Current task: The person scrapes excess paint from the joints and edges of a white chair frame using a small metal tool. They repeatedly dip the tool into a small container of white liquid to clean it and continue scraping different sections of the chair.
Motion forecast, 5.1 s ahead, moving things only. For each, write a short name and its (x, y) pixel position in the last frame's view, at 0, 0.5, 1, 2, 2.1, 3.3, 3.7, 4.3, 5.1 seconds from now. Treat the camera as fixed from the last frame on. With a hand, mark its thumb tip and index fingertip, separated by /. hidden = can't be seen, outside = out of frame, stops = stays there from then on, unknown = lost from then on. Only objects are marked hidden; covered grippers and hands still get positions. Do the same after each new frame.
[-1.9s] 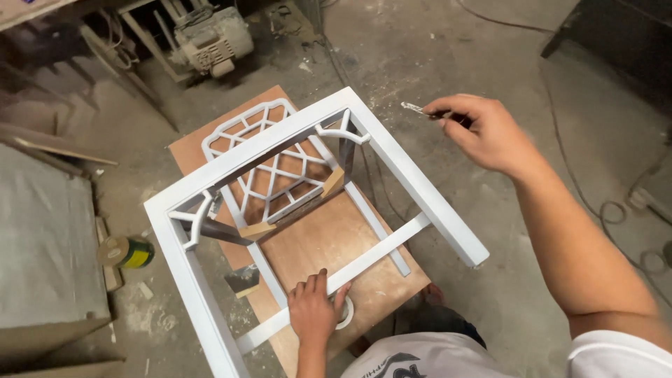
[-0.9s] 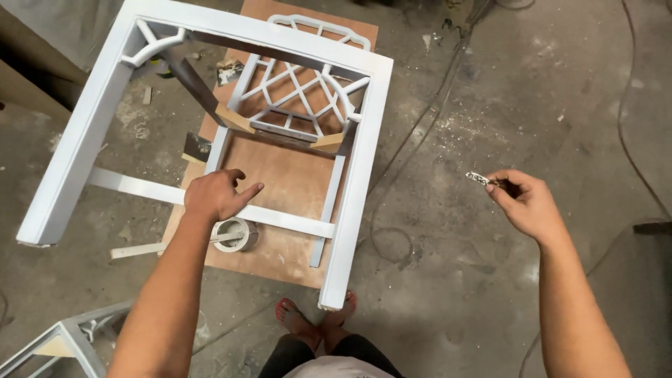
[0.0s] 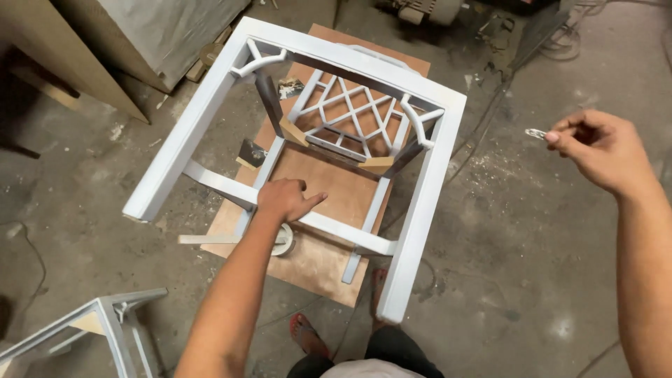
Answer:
small metal scraping tool: (548, 136) (448, 121) (437, 135) (435, 135) (437, 131) (438, 132) (438, 140) (435, 131) (492, 75)
left hand: (327, 193)/(302, 196) (323, 193)/(301, 196) (316, 196)/(296, 200) (314, 197)/(293, 202) (314, 197)/(292, 202) (315, 197)/(292, 208) stops
right hand: (547, 137)/(552, 137) (446, 122)/(452, 114) (434, 135)/(442, 125) (458, 131)/(439, 138) (457, 126)/(440, 138) (461, 124)/(444, 134) (461, 127)/(452, 137) (456, 122)/(437, 131) (498, 77)/(490, 73)

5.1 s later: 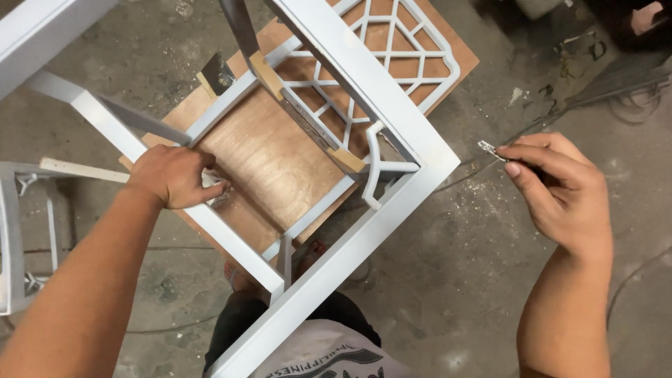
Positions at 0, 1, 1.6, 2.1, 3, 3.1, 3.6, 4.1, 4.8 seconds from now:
small metal scraping tool: (501, 156) (476, 228) (380, 313) (364, 317) (317, 358) (323, 361) outside outside outside
left hand: (227, 186)/(196, 185) (224, 183)/(212, 169) (216, 185)/(213, 167) (222, 182)/(218, 164) (218, 293)/(226, 268) (220, 334)/(223, 323) outside (210, 335)/(226, 317) (205, 371)/(233, 339)
right hand: (506, 164)/(500, 153) (482, 231)/(484, 227) (383, 316)/(388, 312) (351, 321)/(369, 318) (315, 371)/(321, 361) (323, 373)/(327, 363) outside/(303, 371) outside outside

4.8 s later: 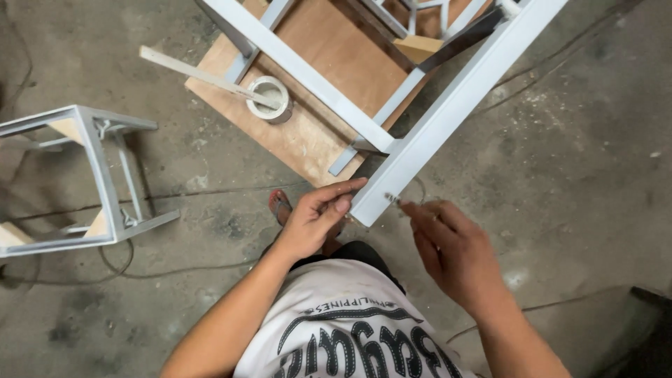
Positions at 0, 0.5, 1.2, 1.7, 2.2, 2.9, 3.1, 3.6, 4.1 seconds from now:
small metal scraping tool: (401, 204) (419, 178) (423, 180) (405, 197) (404, 201) (391, 216) (441, 180) (449, 191) (502, 125)
left hand: (349, 200)/(363, 180) (368, 218)/(365, 180) (365, 218)/(364, 181) (365, 217)/(362, 180) (364, 218)/(361, 181) (361, 217)/(359, 181) stops
right hand: (419, 225)/(402, 206) (432, 199)/(420, 179) (443, 208)/(419, 182) (423, 225)/(404, 199) (422, 233)/(401, 203) (417, 243)/(393, 211) (454, 210)/(441, 188) (455, 198)/(440, 123) (504, 139)/(501, 110)

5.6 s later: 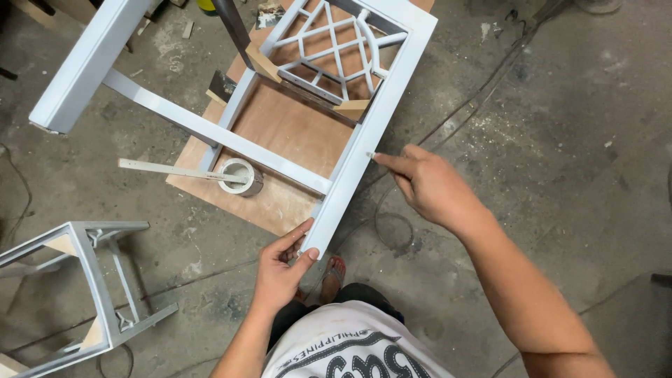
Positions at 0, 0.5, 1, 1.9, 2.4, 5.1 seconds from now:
small metal scraping tool: (379, 158) (417, 169) (340, 285) (253, 201) (249, 186) (419, 145)
long wooden stir stick: (182, 171) (182, 171) (187, 167) (173, 210) (138, 232) (180, 191)
left hand: (316, 251)/(310, 222) (290, 238)/(296, 217) (210, 169)/(211, 170) (185, 205)/(194, 198) (155, 220)/(165, 211) unknown
right hand: (398, 175)/(377, 152) (421, 181)/(416, 175) (344, 284)/(343, 294) (258, 202)/(255, 200) (248, 186)/(244, 181) (436, 162)/(420, 148)

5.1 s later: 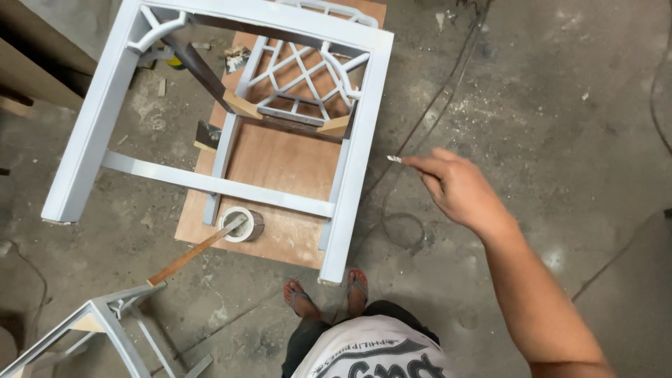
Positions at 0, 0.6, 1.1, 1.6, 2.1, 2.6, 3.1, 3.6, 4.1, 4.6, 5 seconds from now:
small metal scraping tool: (403, 161) (439, 199) (446, 188) (445, 41) (289, 0) (276, 20) (291, 21) (287, 20) (298, 16) (308, 15) (322, 8)
right hand: (423, 173)/(405, 162) (445, 207)/(437, 199) (449, 193)/(450, 194) (449, 45)/(449, 41) outside outside/(276, 14) outside/(289, 10) (298, 14)/(296, 17) outside/(303, 10) outside/(305, 11) outside/(324, 3)

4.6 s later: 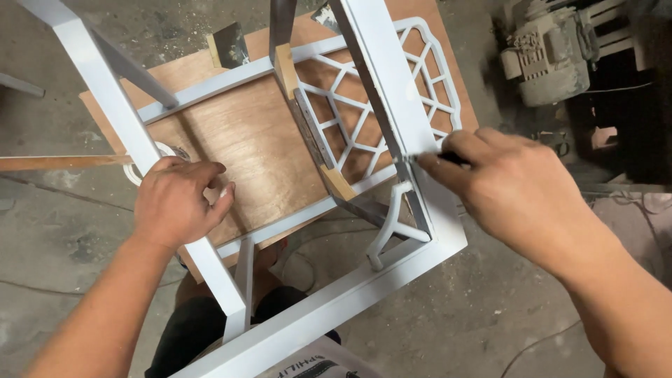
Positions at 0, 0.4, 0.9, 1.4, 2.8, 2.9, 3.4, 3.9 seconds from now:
small metal scraping tool: (425, 159) (445, 190) (425, 232) (420, 227) (457, 231) (446, 246) (425, 244) (431, 245)
right hand: (467, 174)/(428, 154) (474, 206)/(453, 189) (454, 238)/(431, 233) (458, 239)/(424, 229) (486, 223)/(485, 270) (474, 236)/(481, 278) (455, 253)/(449, 269) (451, 255)/(449, 271)

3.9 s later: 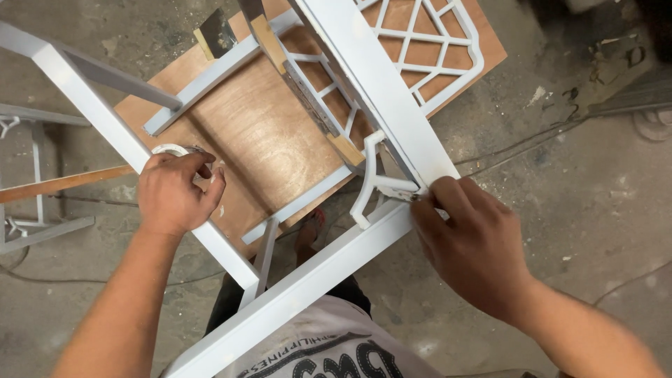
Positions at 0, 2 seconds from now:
small metal scraping tool: (412, 195) (476, 195)
left hand: (216, 171)/(212, 168) (220, 172)/(216, 149)
right hand: (437, 202)/(433, 219) (481, 202)/(476, 195)

